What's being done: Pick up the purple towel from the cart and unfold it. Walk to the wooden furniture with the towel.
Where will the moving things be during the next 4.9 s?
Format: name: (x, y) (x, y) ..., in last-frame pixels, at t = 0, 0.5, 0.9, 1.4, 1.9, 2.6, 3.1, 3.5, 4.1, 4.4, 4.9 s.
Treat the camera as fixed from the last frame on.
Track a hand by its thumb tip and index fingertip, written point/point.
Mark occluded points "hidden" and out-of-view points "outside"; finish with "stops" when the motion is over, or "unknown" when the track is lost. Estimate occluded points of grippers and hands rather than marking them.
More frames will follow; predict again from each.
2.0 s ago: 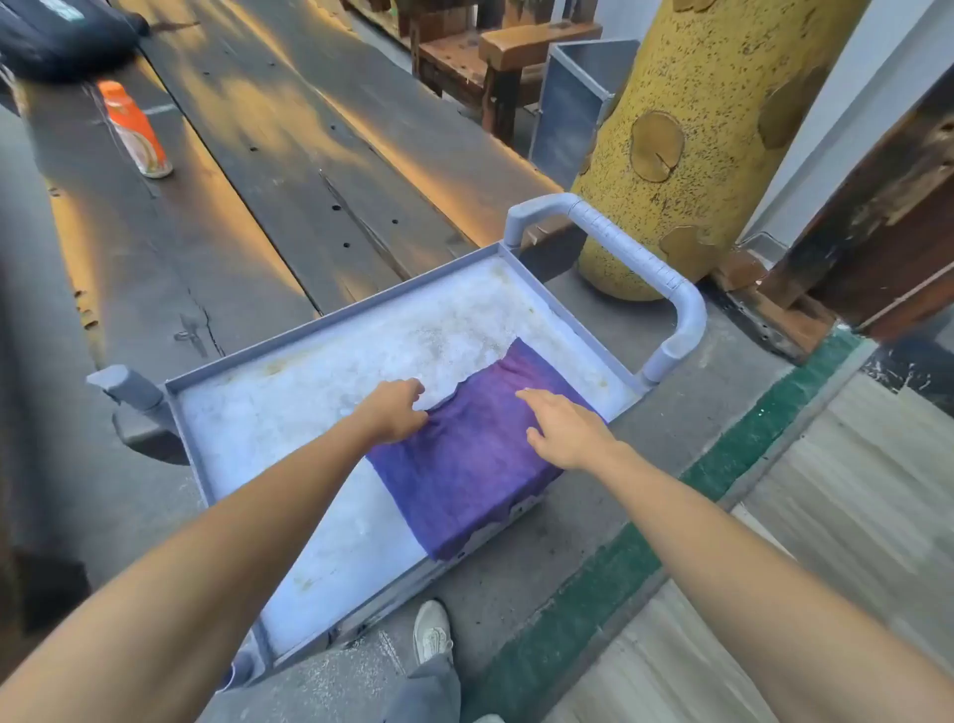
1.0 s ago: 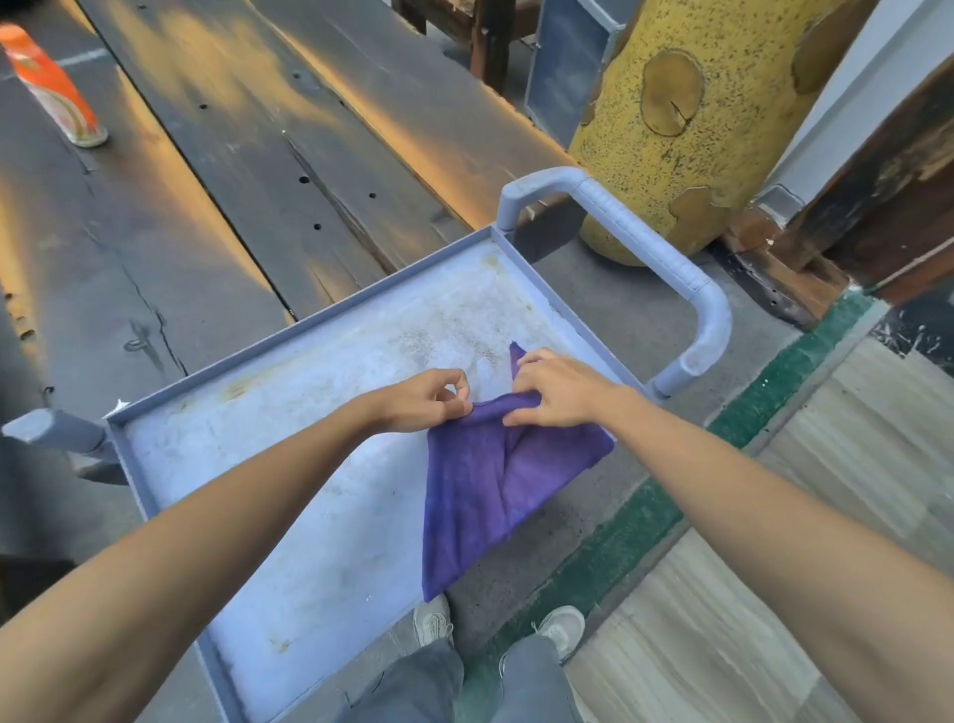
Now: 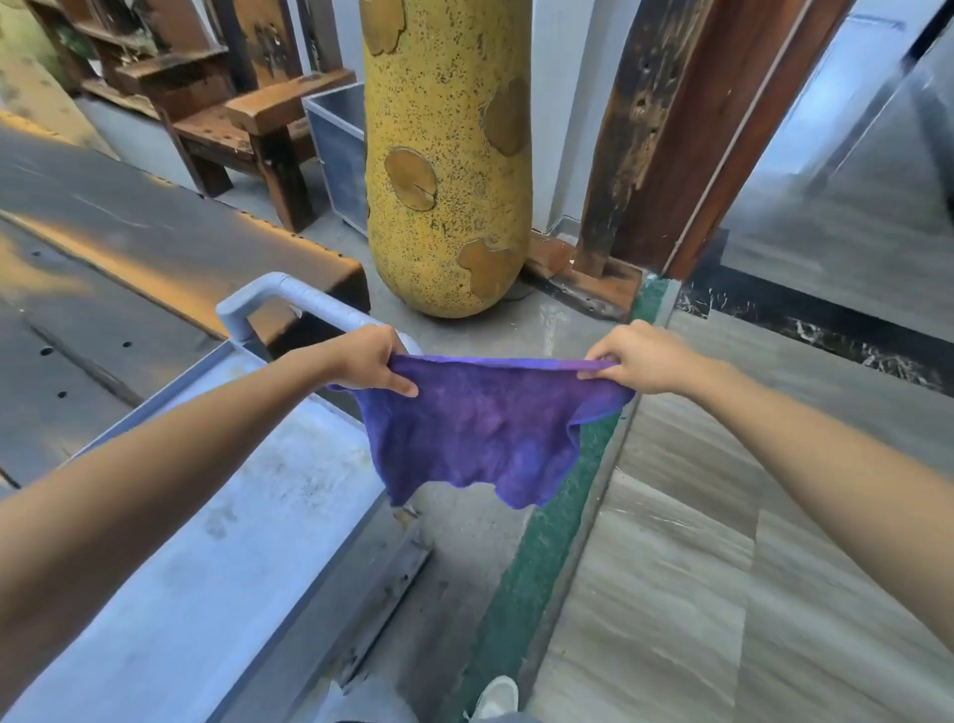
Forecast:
purple towel: (477, 425) (581, 297) (581, 222) (592, 158) (599, 211) (607, 207) (601, 193) (551, 190) (507, 160) (481, 148) (402, 116)
left hand: (415, 392)/(387, 389) (506, 225)/(501, 251) (508, 151)/(494, 181) (520, 96)/(507, 123) (527, 151)/(526, 154) (611, 160)/(618, 166) (585, 142)/(607, 145) (529, 138)/(550, 145) (468, 124)/(476, 125) (437, 117)/(446, 117) (359, 109)/(364, 108)
right hand: (583, 374)/(582, 383) (701, 254)/(697, 270) (660, 165)/(674, 184) (679, 113)/(675, 134) (661, 165)/(665, 161) (611, 155)/(612, 156) (617, 155)/(601, 155) (587, 210)/(599, 206) (559, 143)/(566, 137) (516, 135)/(507, 135) (428, 125)/(433, 120)

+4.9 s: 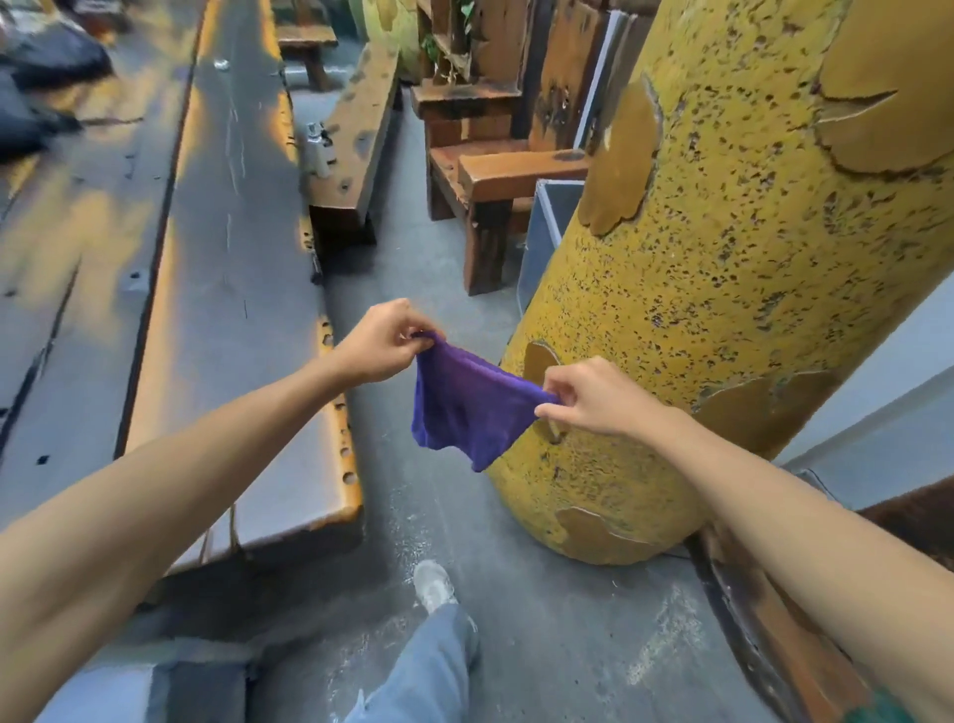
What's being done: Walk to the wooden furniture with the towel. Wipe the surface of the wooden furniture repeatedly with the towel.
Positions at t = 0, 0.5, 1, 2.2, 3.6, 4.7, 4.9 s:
purple towel: (471, 402) (406, 264) (389, 189) (388, 60) outside outside outside
left hand: (425, 341)/(440, 339) (363, 223)/(370, 224) (342, 152)/(347, 155) (362, 39)/(364, 42) outside outside outside
right hand: (537, 411)/(554, 405) (460, 251)/(470, 246) (419, 160)/(425, 165) (414, 53)/(420, 52) outside outside outside

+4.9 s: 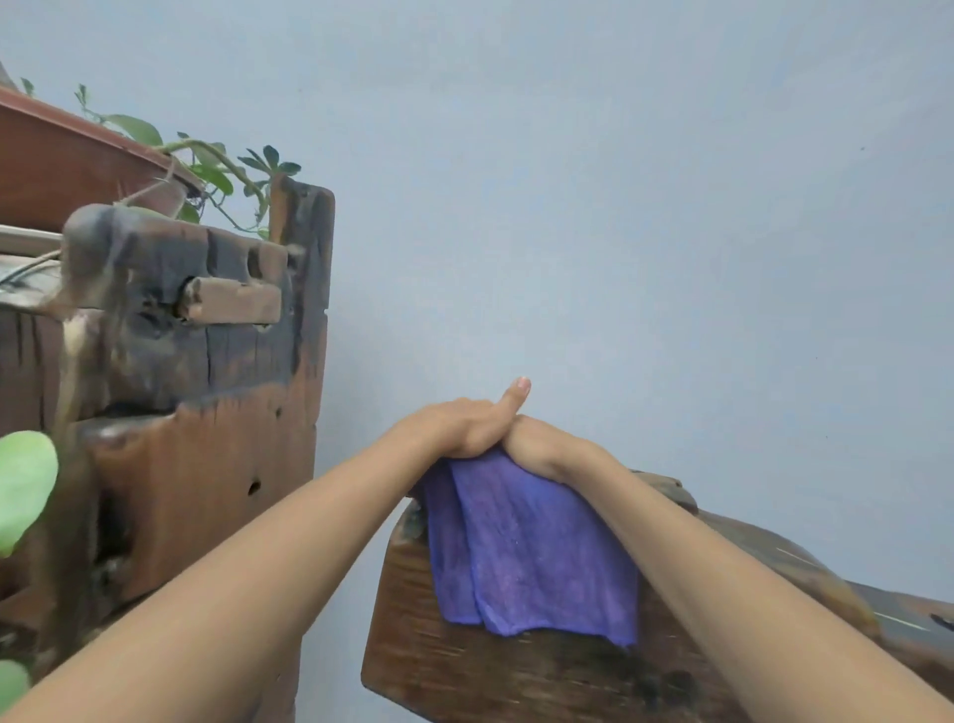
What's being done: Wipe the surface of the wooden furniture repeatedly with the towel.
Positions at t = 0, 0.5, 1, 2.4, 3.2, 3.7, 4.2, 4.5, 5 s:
purple towel: (526, 537) (537, 601) (528, 549) (603, 557) (611, 603) (654, 577) (667, 601) (690, 654) (715, 644)
left hand: (527, 384)/(503, 419) (526, 446)/(497, 473) (514, 414)/(492, 432) (567, 428)/(536, 442) (624, 464)/(605, 455) (664, 435)/(620, 450) (704, 476)/(635, 465) (735, 531)/(705, 491) (771, 513)/(729, 502)
right hand: (489, 429)/(475, 429) (512, 471)/(489, 461) (509, 435)/(494, 445) (586, 447)/(572, 444) (635, 488)/(636, 488) (632, 443)/(626, 470) (653, 479)/(627, 462) (718, 547)/(701, 523) (722, 520)/(672, 507)

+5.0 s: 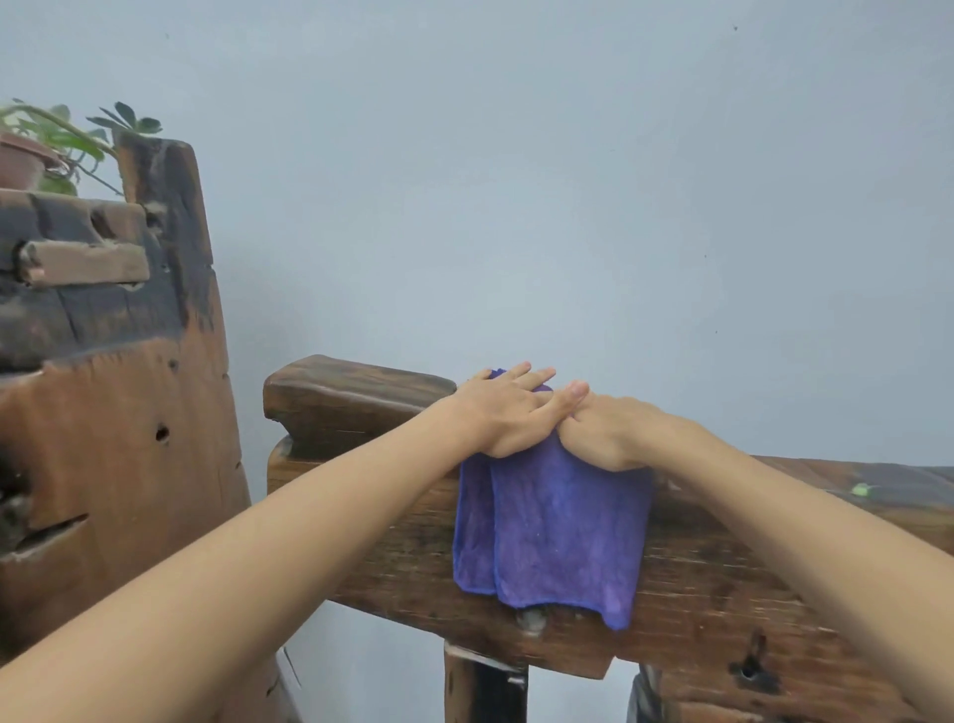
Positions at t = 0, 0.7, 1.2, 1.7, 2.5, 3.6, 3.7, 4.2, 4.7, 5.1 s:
purple towel: (549, 507) (571, 487) (591, 538) (599, 523) (633, 540) (676, 556) (678, 546) (727, 552) (735, 595) (741, 588)
left hand: (581, 392)/(576, 392) (574, 357)/(549, 399) (589, 460)/(571, 402) (628, 396)/(600, 416) (678, 425)/(600, 427) (727, 403)/(677, 452) (728, 401)/(672, 445) (768, 443)/(685, 445) (768, 531)/(707, 463) (800, 577)/(746, 460)
right hand: (554, 405)/(527, 403) (566, 396)/(555, 410) (577, 507)/(589, 410) (598, 421)/(571, 409) (637, 443)/(617, 407) (675, 457)/(641, 431) (668, 444)/(634, 424) (724, 442)/(687, 437) (745, 451)/(772, 512) (738, 445)/(709, 437)

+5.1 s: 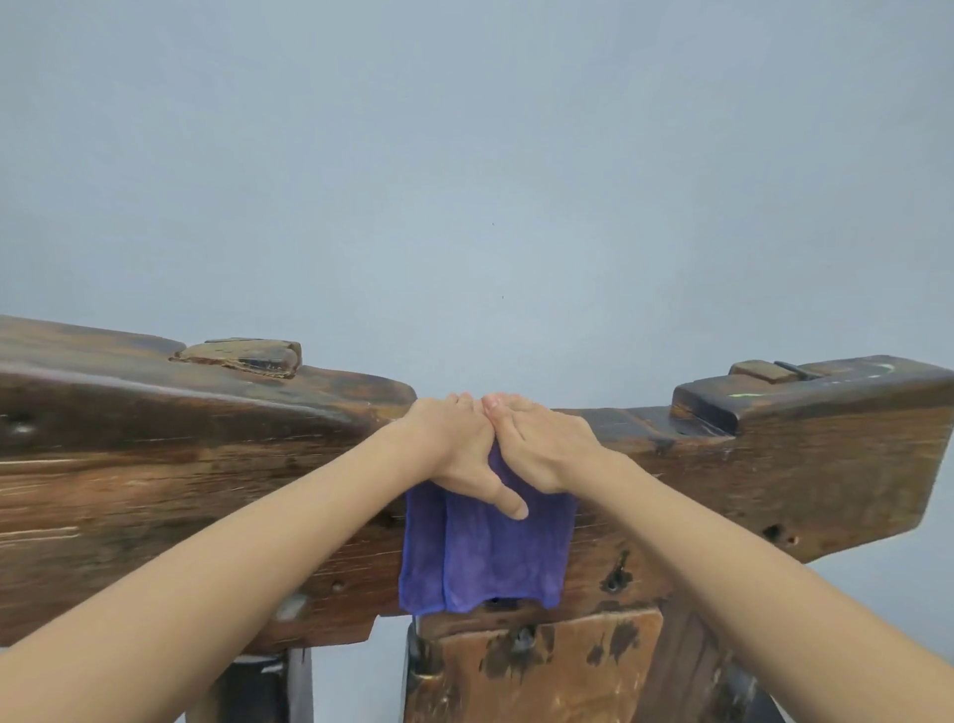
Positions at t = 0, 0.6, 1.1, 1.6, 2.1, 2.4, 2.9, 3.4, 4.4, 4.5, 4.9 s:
purple towel: (486, 529) (566, 513) (518, 524) (563, 504) (594, 517) (589, 508) (608, 501) (615, 533) (552, 511) (573, 514) (624, 510)
left hand: (525, 512)/(502, 414) (618, 496)/(600, 422) (563, 488)/(530, 414) (605, 430)/(557, 421) (600, 414)/(596, 390) (633, 371)/(605, 389) (683, 371)/(664, 411) (698, 432)/(664, 428) (584, 381)/(546, 421) (609, 384)/(568, 411) (671, 380)/(654, 405)
right hand: (489, 401)/(474, 395) (561, 400)/(546, 404) (521, 409)/(492, 397) (571, 408)/(551, 396) (612, 456)/(599, 413) (592, 427)/(567, 407) (645, 412)/(640, 409) (635, 472)/(664, 415) (517, 443)/(482, 417) (546, 442)/(511, 417) (637, 452)/(625, 406)

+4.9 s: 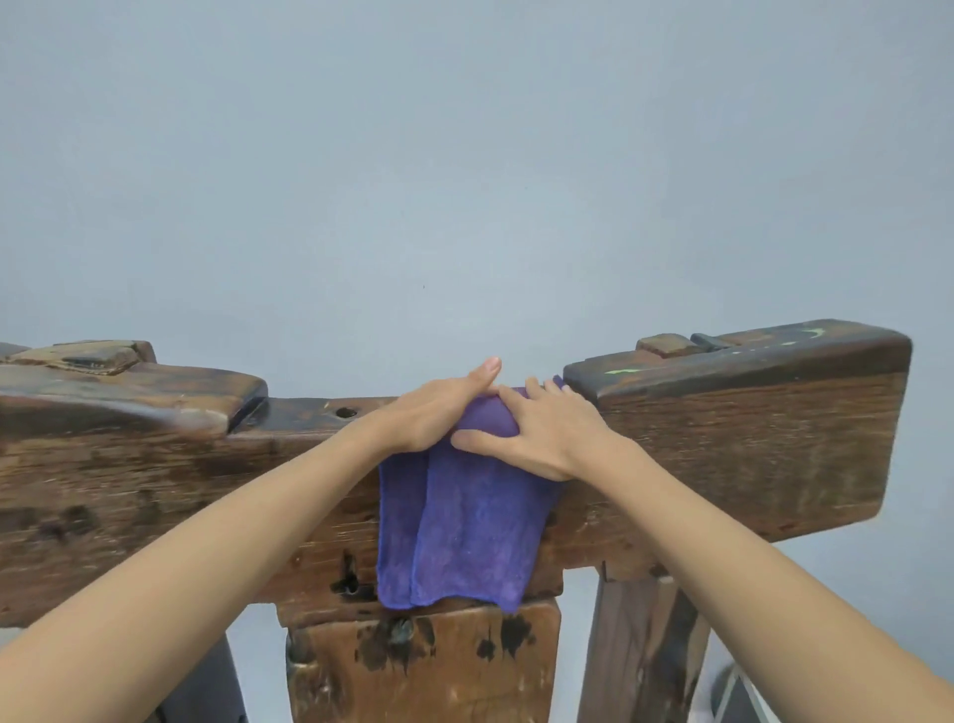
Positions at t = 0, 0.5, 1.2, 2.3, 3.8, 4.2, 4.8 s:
purple towel: (462, 499) (455, 509) (524, 467) (619, 442) (650, 436) (683, 425) (773, 409)
left hand: (497, 359)/(516, 387) (498, 400)/(501, 396) (524, 323)/(554, 307) (602, 334)/(597, 331) (677, 318)/(654, 322) (717, 309)/(698, 315) (870, 289)/(834, 299)
right hand: (457, 437)/(496, 391) (559, 427)/(538, 390) (605, 371)/(629, 386) (600, 341)/(588, 331) (659, 337)/(634, 326) (700, 333)/(667, 316) (825, 314)/(799, 285)

